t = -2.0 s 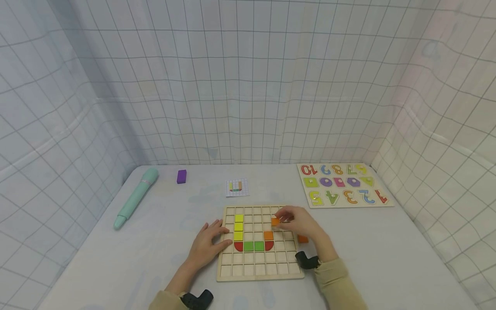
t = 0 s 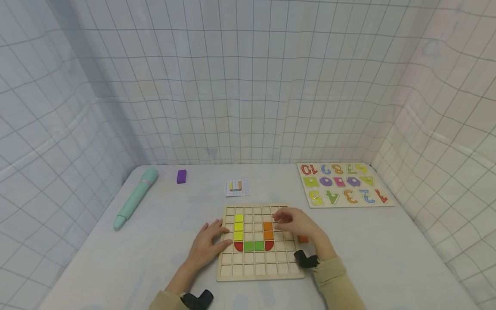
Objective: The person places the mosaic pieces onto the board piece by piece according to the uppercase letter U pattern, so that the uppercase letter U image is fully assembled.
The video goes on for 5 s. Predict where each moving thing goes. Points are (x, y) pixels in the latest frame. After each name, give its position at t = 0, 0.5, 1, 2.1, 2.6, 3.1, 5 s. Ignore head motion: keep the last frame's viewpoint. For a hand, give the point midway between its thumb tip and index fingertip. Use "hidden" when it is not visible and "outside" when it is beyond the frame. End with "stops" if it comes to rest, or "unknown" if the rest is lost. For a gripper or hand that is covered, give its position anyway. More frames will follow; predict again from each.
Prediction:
right hand: (266, 222) (276, 222) (282, 223) (290, 229) (292, 232) stops

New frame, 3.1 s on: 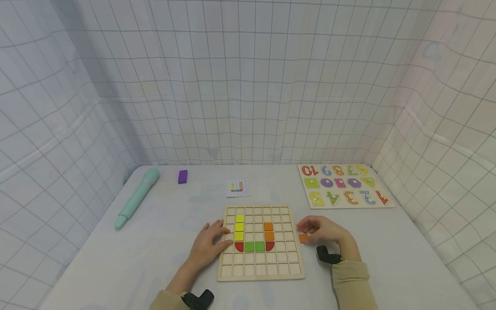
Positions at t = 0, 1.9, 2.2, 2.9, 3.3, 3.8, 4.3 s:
orange square tile: (304, 239) (301, 231) (300, 227) (287, 212) (275, 214) (270, 215) (267, 217)
right hand: (294, 234) (295, 231) (294, 228) (280, 214) (267, 216) (263, 217) (260, 218)

